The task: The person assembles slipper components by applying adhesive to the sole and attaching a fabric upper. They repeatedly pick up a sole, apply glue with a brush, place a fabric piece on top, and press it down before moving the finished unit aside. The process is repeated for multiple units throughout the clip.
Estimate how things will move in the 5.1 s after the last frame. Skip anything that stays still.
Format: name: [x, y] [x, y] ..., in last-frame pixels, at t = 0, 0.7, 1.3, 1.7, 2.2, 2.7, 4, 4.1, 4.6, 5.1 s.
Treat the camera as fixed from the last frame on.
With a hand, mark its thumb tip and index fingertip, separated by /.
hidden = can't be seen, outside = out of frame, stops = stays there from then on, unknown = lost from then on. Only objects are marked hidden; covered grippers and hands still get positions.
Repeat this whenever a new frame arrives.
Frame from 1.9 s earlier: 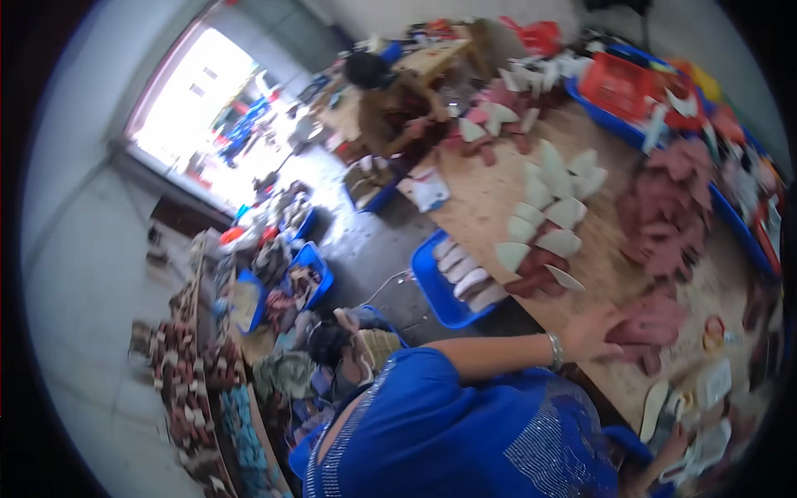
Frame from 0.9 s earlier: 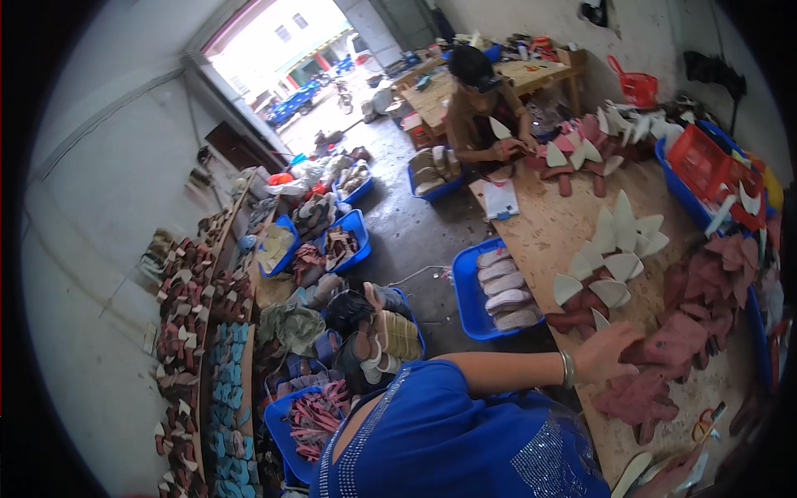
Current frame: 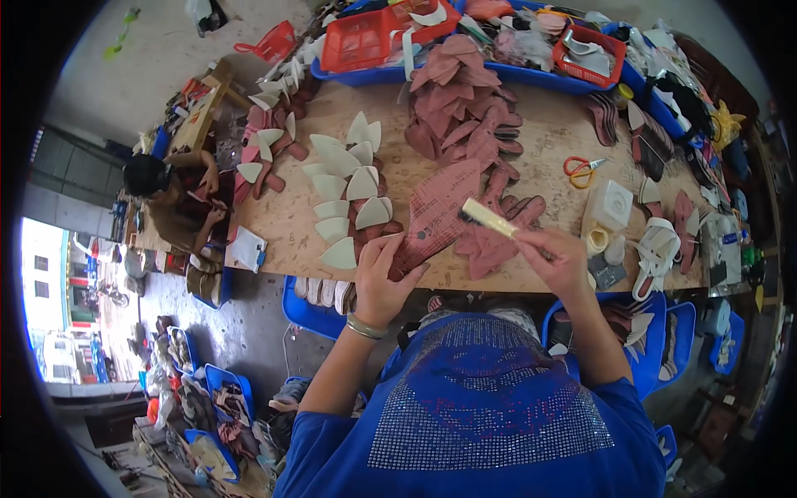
glue brush with pale wooden handle: [496, 222] [462, 215] [487, 206] [510, 201] [485, 225] [467, 207] [534, 248] [535, 248] [597, 238] [616, 266]
reddish sole with white pointed toe: [433, 218] [440, 224] [444, 239] [446, 234] [432, 226] [399, 223] [310, 200] [313, 204] [311, 181] [311, 181]
left hand: [423, 267]/[403, 236] [416, 267]/[401, 239] [421, 276]/[409, 246] [426, 279]/[411, 247] [421, 278]/[401, 245] [399, 276]/[373, 247] [309, 215]/[308, 215] [309, 218]/[308, 219] [304, 173]/[305, 164] [511, 220]/[529, 220]
right hand: [524, 246]/[521, 235] [492, 239]/[490, 228] [512, 241]/[512, 234] [535, 225]/[536, 215] [517, 243]/[514, 229] [499, 231]/[495, 222] [550, 275]/[548, 266] [550, 277]/[547, 268] [602, 266]/[599, 254] [622, 295]/[619, 285]

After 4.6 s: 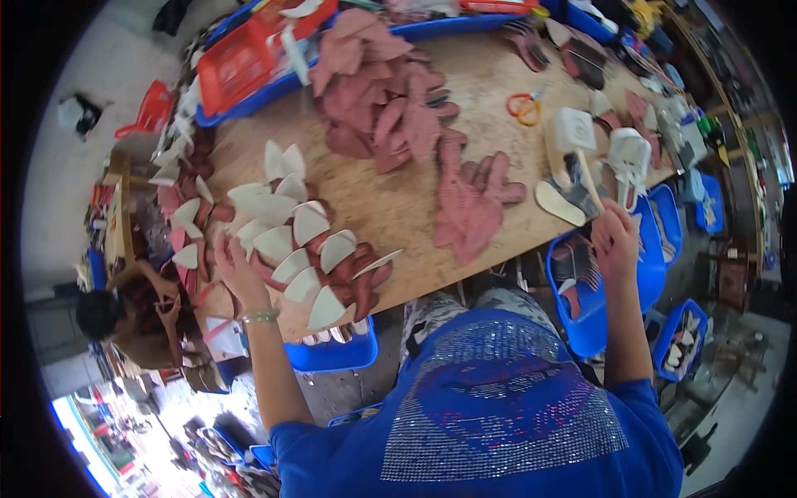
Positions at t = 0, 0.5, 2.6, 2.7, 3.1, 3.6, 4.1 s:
glue brush with pale wooden handle: [588, 184] [606, 198] [563, 204] [558, 199] [544, 145] [548, 148] [570, 173]
reddish sole with white pointed toe: hidden [483, 197] [507, 216] [506, 217] [494, 226] [456, 230] [506, 220]
left hand: [239, 248]/[235, 237] [480, 192]/[497, 183] [515, 232]/[518, 230] [514, 232]/[517, 229] [500, 243]/[505, 240] [458, 250]/[459, 246] [501, 264]/[483, 229]
right hand: [604, 212]/[595, 199] [622, 224]/[615, 214] [576, 209]/[576, 208] [574, 211]/[572, 210] [554, 173]/[554, 164] [567, 167]/[565, 160] [581, 182]/[580, 183]

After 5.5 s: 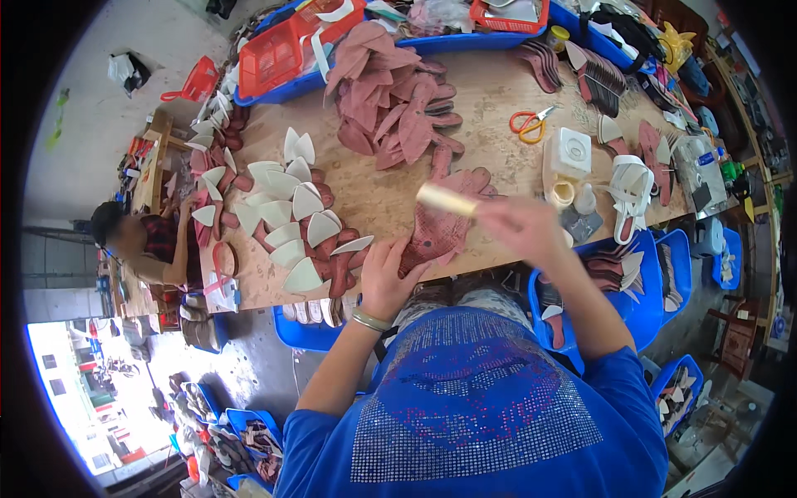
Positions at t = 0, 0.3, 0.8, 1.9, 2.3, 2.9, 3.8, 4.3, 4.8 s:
glue brush with pale wooden handle: [453, 202] [471, 177] [475, 171] [426, 180] [442, 197] [479, 212] [578, 216] [573, 213] [565, 198]
reddish sole with white pointed toe: [436, 232] [424, 225] [405, 225] [239, 298] [271, 244] [272, 240] [246, 249] stops
reddish sole with white pointed toe: hidden hidden hidden hidden hidden hidden [438, 196] [446, 201] [480, 223]
left hand: [424, 266]/[408, 237] [413, 269]/[394, 245] [406, 271]/[382, 247] [253, 303]/[253, 297] [287, 248]/[290, 246] [276, 240]/[284, 239] [434, 192]/[456, 184] [448, 190]/[450, 193] [478, 227]/[490, 229]
right hand: [495, 209]/[493, 199] [489, 201]/[489, 192] [504, 189]/[502, 178] [454, 195]/[441, 188] [462, 218]/[455, 215] [492, 236]/[485, 224] [592, 239]/[584, 232] [581, 231]/[581, 229] [573, 209]/[574, 212]

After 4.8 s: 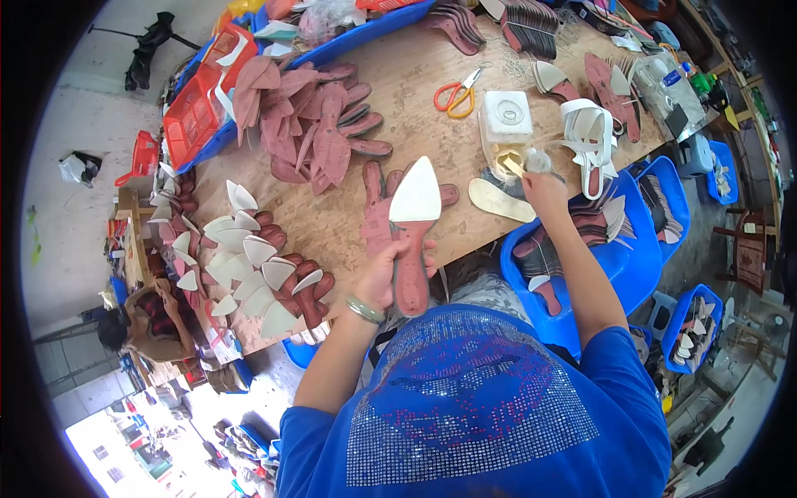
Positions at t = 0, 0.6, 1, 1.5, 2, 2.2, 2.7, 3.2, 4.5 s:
glue brush with pale wooden handle: [514, 168] [464, 162] [446, 147] [411, 231] [345, 261] [370, 193] [347, 190] [320, 294] [282, 328]
reddish sole with white pointed toe: [412, 233] [408, 242] [380, 244] [356, 238] [351, 257] [344, 257] [325, 264] [287, 265] [225, 337]
left hand: [408, 240]/[427, 234] [410, 252]/[427, 248] [378, 247]/[385, 237] [375, 278]/[337, 255] [363, 293]/[331, 276] [357, 298]/[324, 283] [348, 304]/[310, 291] [326, 302]/[288, 291] [236, 341]/[231, 337]
right hand: [526, 178]/[529, 180] [482, 191]/[480, 180] [470, 168]/[469, 159] [450, 245]/[443, 235] [392, 262]/[388, 251] [400, 211]/[395, 204] [377, 205]/[372, 194] [354, 285]/[345, 279] [302, 332]/[295, 327]

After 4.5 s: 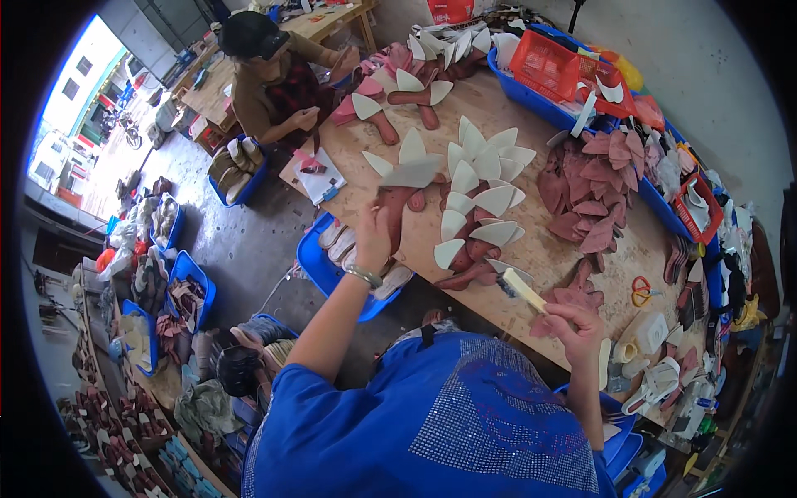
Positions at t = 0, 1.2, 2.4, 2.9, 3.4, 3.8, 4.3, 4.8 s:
glue brush with pale wooden handle: [526, 293] [598, 306] [623, 300] [579, 276] [585, 276] [609, 303] [602, 309] [612, 321]
reddish sole with white pointed toe: [396, 197] [418, 175] [412, 183] stops
left hand: [392, 211]/[383, 198] [408, 181]/[399, 175] [562, 320]/[571, 299] [543, 343]/[554, 326] [548, 337]/[557, 320] [558, 323]/[573, 288] [555, 328]/[576, 294] [580, 310]/[581, 296]
right hand: [548, 319]/[546, 309] [603, 336]/[602, 329] [612, 313]/[608, 315] [579, 296]/[584, 293] [580, 294]/[583, 291] [595, 314]/[595, 312] [588, 320]/[587, 318] [598, 330]/[597, 326]

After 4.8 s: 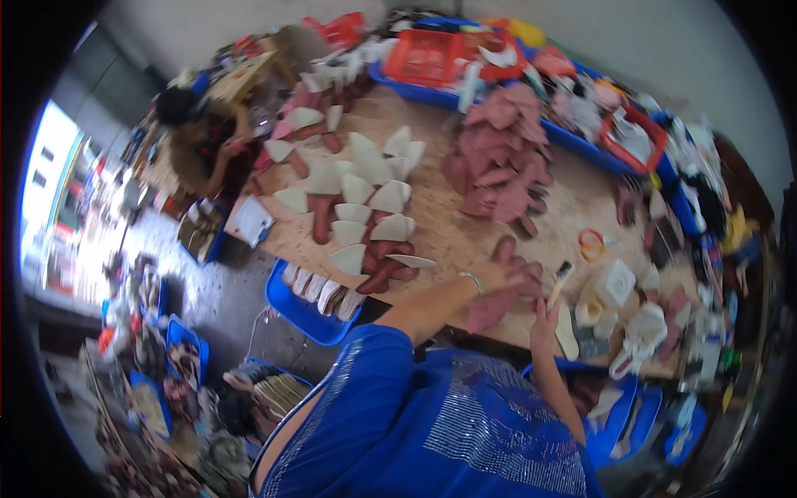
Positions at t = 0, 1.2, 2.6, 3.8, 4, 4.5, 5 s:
glue brush with pale wooden handle: [558, 286] [598, 326] [568, 298] [595, 318] [593, 317] [553, 303] [549, 254]
reddish sole with white pointed toe: [506, 289] [519, 281] [528, 300] [517, 290] [518, 292] [508, 268] [482, 273]
left hand: [517, 284]/[519, 269] [517, 300]/[521, 300] [515, 301]/[522, 317] [489, 316]/[490, 286] [490, 315]/[491, 287] [484, 296]/[478, 269] [454, 306]/[451, 276]
right hand: [543, 299]/[542, 296] [591, 335]/[597, 331] [571, 323]/[571, 322] [596, 328]/[595, 330] [596, 327]/[594, 330] [562, 329]/[563, 322] [558, 279]/[560, 272]

